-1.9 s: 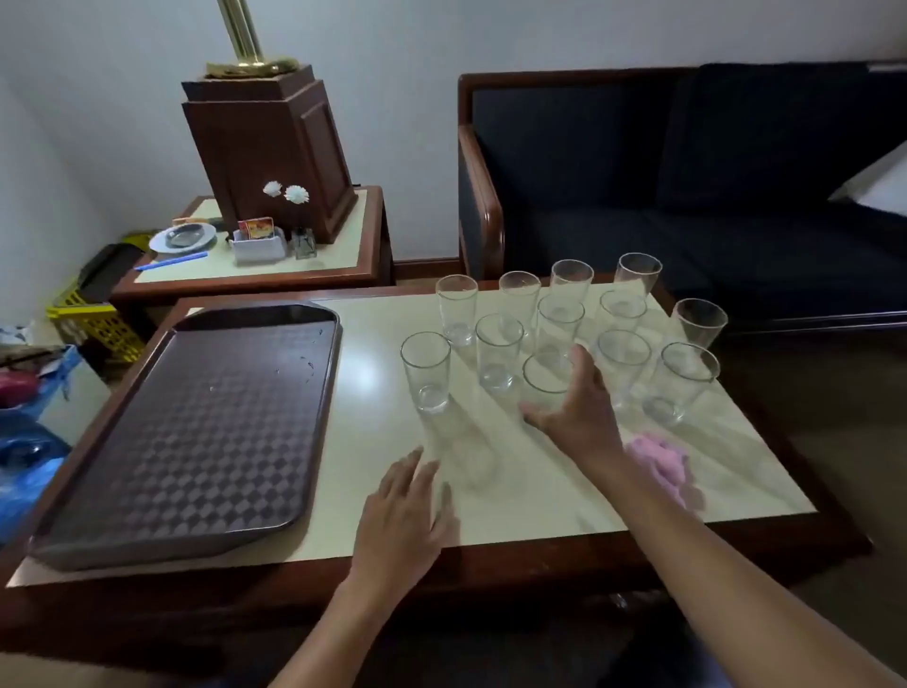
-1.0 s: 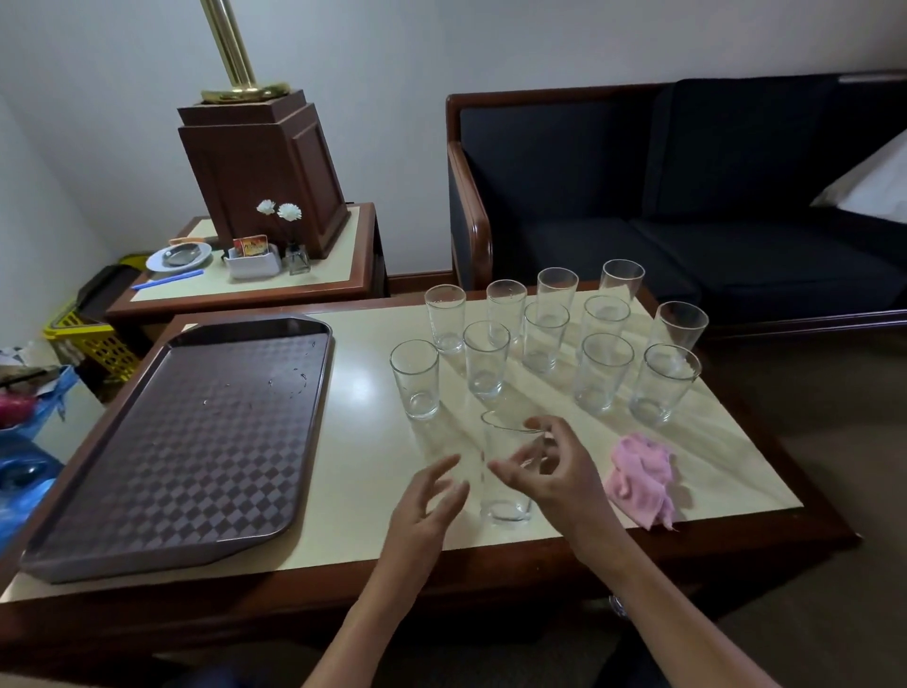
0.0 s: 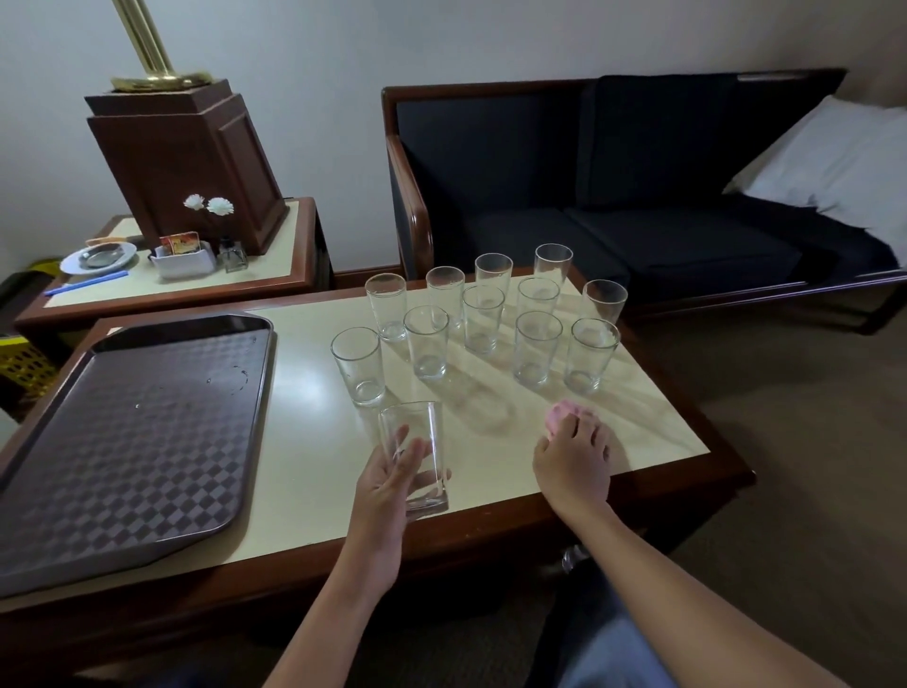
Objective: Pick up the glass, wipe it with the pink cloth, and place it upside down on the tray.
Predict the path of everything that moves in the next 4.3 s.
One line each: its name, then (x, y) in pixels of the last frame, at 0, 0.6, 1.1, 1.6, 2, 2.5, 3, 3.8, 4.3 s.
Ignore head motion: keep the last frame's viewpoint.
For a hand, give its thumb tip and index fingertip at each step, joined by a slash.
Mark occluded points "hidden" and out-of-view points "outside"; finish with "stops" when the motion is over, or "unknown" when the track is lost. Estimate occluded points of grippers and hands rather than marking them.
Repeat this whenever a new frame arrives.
clear drinking glass: (417, 458) (415, 455) (402, 453) (387, 453) (374, 429) stops
pink cloth: (568, 421) (436, 413) (415, 396) (401, 404) (383, 396) (384, 392) (390, 401) (392, 394) (397, 402)
left hand: (428, 437)/(414, 425) (413, 432)/(434, 425) (407, 420)/(403, 416) (400, 425)/(381, 404) (387, 395)/(387, 385) (387, 395)/(382, 386) (385, 401)/(384, 385) (393, 398)/(376, 390) (379, 401)/(366, 380)
right hand: (549, 439)/(578, 415) (444, 442)/(431, 386) (423, 415)/(425, 361) (409, 431)/(412, 369) (385, 442)/(384, 373) (383, 424)/(398, 365) (377, 434)/(403, 367) (383, 433)/(401, 364) (387, 448)/(415, 366)

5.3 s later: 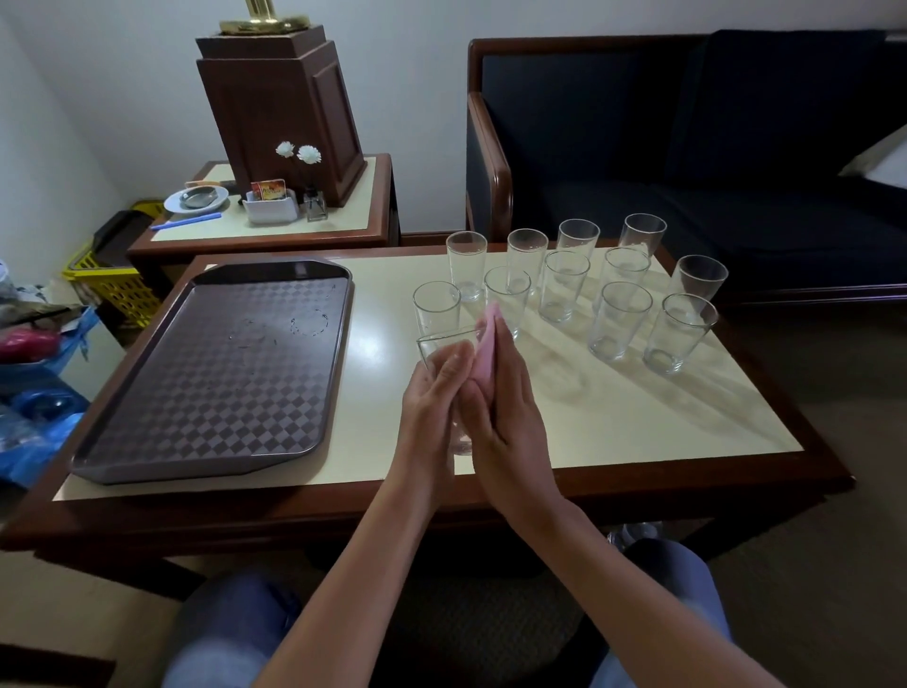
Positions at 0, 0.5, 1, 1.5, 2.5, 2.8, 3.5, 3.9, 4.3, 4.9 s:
clear drinking glass: (452, 390) (452, 385) (438, 388) (445, 384) (369, 416) (282, 380) (288, 259) (312, 263) stops
pink cloth: (485, 352) (478, 352) (472, 374) (471, 369) (419, 410) (376, 402) (351, 381) (352, 379) (355, 379) (507, 398)
left hand: (480, 345)/(482, 345) (469, 335)/(470, 345) (427, 337)/(457, 362) (449, 345)/(491, 361) (358, 373)/(364, 377) (305, 365)/(269, 354) (309, 276)/(306, 261) (325, 278)/(325, 258) (323, 277)/(314, 226) (452, 349)/(414, 302)
right hand: (466, 372)/(495, 312) (461, 377)/(495, 316) (478, 377)/(461, 347) (479, 374)/(482, 327) (419, 394)/(412, 411) (386, 388)/(379, 391) (355, 376)/(365, 374) (354, 374)/(366, 375) (354, 385)/(367, 374) (506, 395)/(504, 393)

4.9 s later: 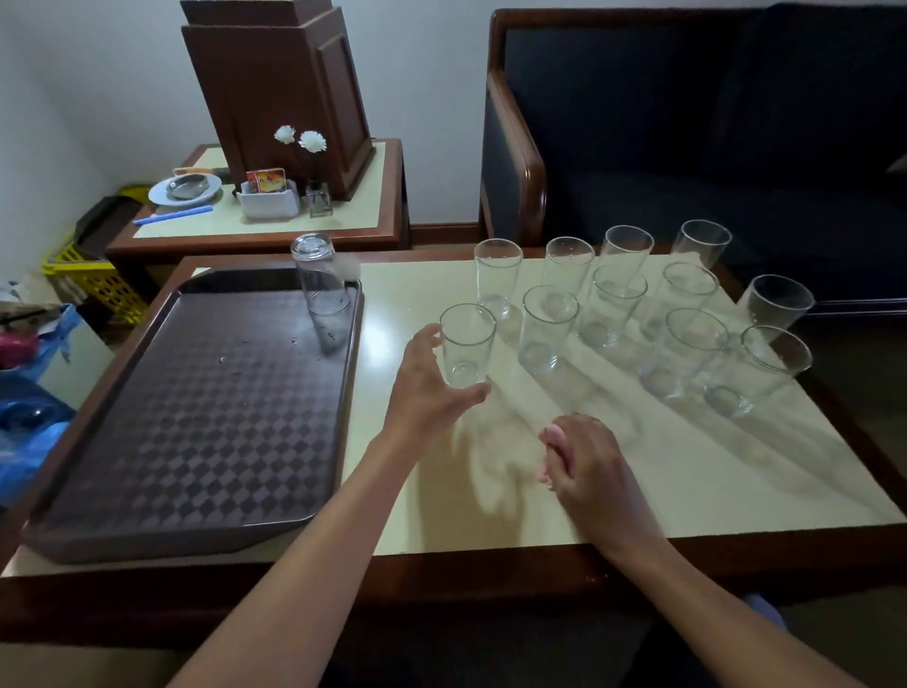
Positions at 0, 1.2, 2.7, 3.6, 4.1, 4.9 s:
clear drinking glass: (466, 348) (490, 493) (506, 478) (517, 486) (498, 491) (504, 492)
pink cloth: (553, 450) (528, 504) (549, 474) (578, 451) (540, 467) (562, 449)
left hand: (487, 388)/(440, 328) (517, 474)/(522, 450) (522, 464)/(487, 427) (519, 484)/(491, 426) (523, 474)/(473, 432) (518, 474)/(479, 437)
right hand: (552, 445)/(549, 443) (500, 517)/(514, 437) (542, 489)/(545, 422) (567, 460)/(552, 414) (526, 503)/(541, 431) (544, 461)/(535, 414)

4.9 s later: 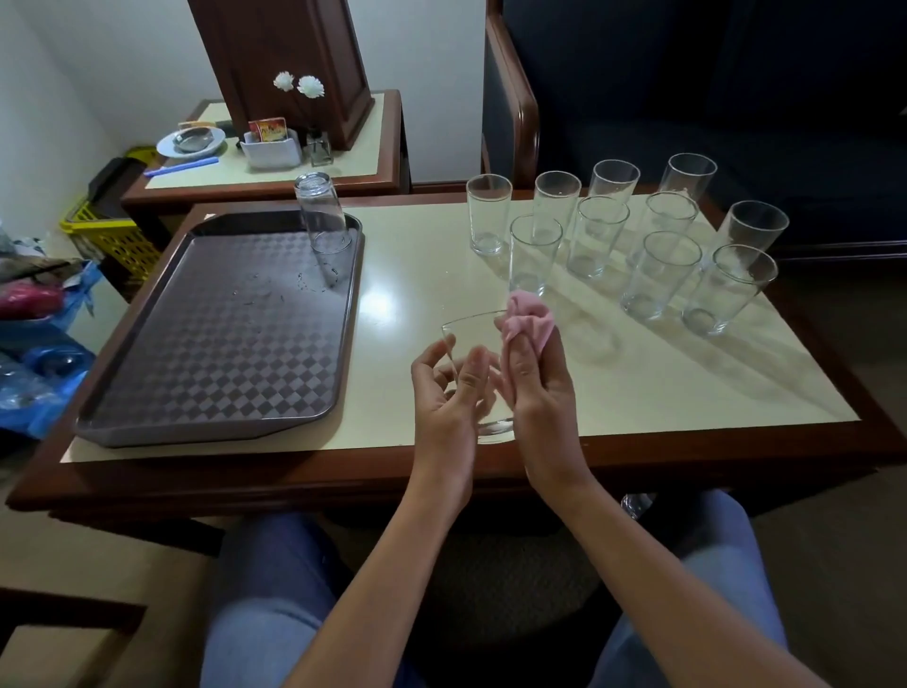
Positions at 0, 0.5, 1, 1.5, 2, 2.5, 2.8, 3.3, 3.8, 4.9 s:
clear drinking glass: (480, 376) (473, 373) (459, 374) (461, 375) (492, 406) (477, 411) (478, 405) (344, 374) (236, 303) (266, 214)
pink cloth: (526, 326) (517, 352) (517, 365) (522, 347) (529, 339) (491, 341) (516, 349) (430, 334) (388, 303) (391, 303)
left hand: (488, 348)/(461, 334) (500, 340)/(460, 338) (450, 334)/(480, 359) (457, 325)/(530, 355) (528, 389)/(489, 345) (527, 413)/(502, 360) (508, 388)/(485, 358) (357, 363)/(357, 342) (265, 299)/(217, 281) (283, 237)/(268, 182)
right hand: (509, 335)/(504, 299) (491, 371)/(503, 319) (512, 355)/(489, 353) (514, 348)/(498, 337) (524, 325)/(503, 329) (479, 335)/(465, 344) (518, 346)/(498, 342) (436, 333)/(432, 344) (391, 315)/(401, 307) (392, 312)/(404, 306)

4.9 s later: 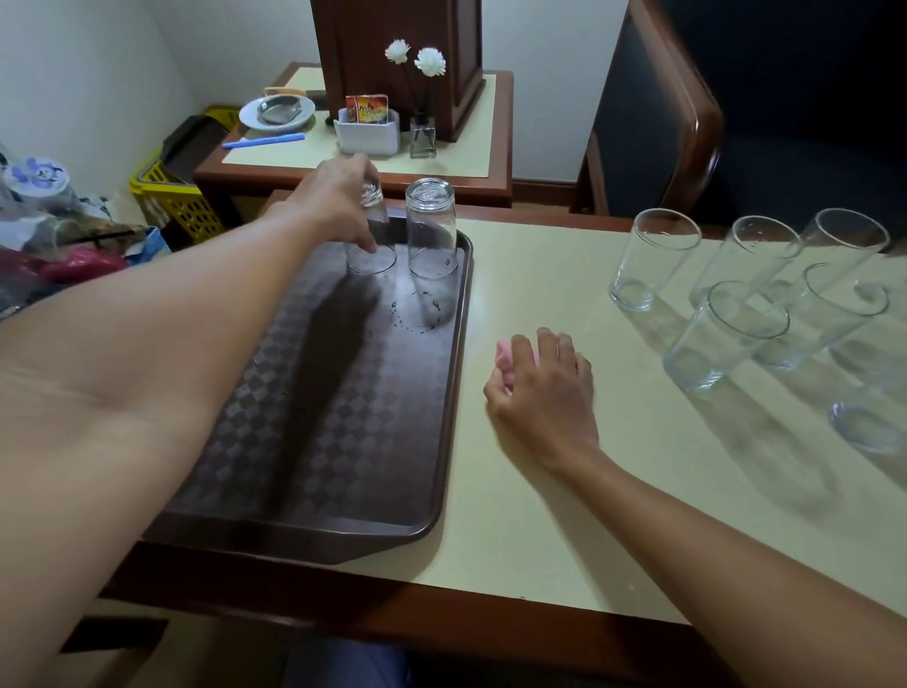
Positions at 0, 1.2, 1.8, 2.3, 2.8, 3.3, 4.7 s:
clear drinking glass: (721, 336) (720, 333) (705, 415) (723, 625) (733, 648) (711, 593) (739, 654)
pink cloth: (506, 362) (808, 522) (826, 515) (853, 624) (836, 563) (831, 540) (897, 602)
left hand: (382, 256)/(372, 183) (743, 385)/(669, 314) (767, 422)/(695, 372) (737, 580)/(756, 535) (773, 609)/(752, 539) (694, 542)/(719, 508) (801, 615)/(765, 550)
right hand: (507, 376)/(521, 368) (806, 532)/(815, 511) (815, 535)/(819, 526) (803, 633)/(816, 567) (798, 584)/(811, 484) (785, 551)/(839, 475) (831, 591)/(844, 552)

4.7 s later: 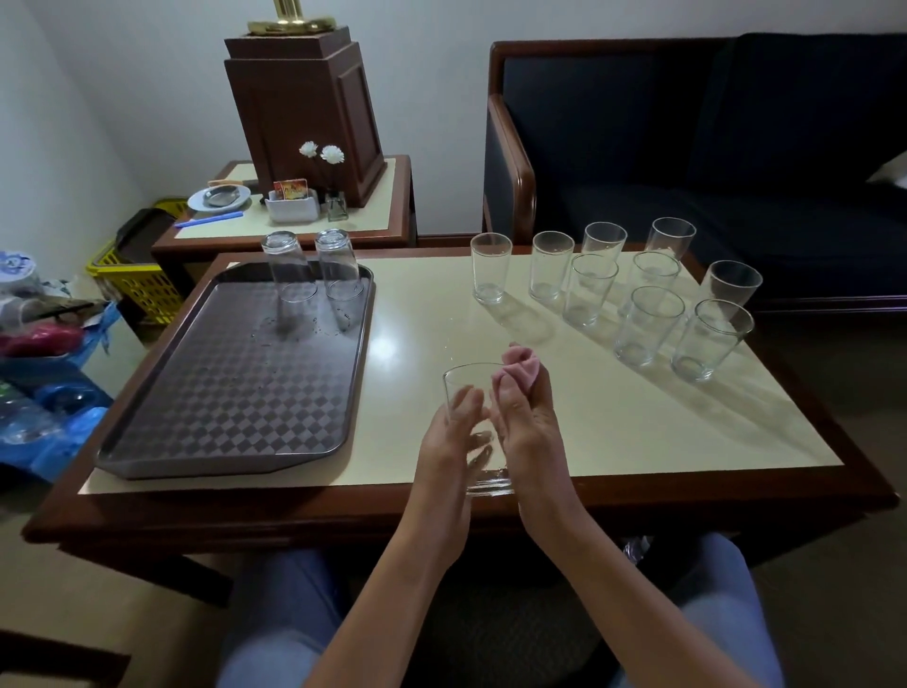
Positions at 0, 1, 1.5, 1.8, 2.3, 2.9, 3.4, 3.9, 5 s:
clear drinking glass: (479, 428) (472, 422) (460, 424) (461, 423) (465, 399) (469, 456) (387, 422) (238, 338) (231, 263)
pink cloth: (519, 369) (511, 377) (495, 385) (480, 407) (504, 439) (470, 401) (480, 391) (397, 347) (395, 339)
left hand: (486, 387)/(498, 383) (501, 385)/(462, 375) (460, 370)/(507, 385) (467, 372)/(502, 387) (498, 395)/(455, 367) (514, 445)/(493, 415) (402, 389)/(402, 396) (263, 331)/(230, 316) (248, 271)/(192, 231)
right hand: (496, 373)/(492, 350) (502, 387)/(485, 368) (498, 387)/(487, 361) (486, 405)/(476, 375) (509, 404)/(485, 424) (482, 410)/(453, 394) (495, 368)/(487, 408) (393, 356)/(399, 344) (394, 348)/(397, 337)

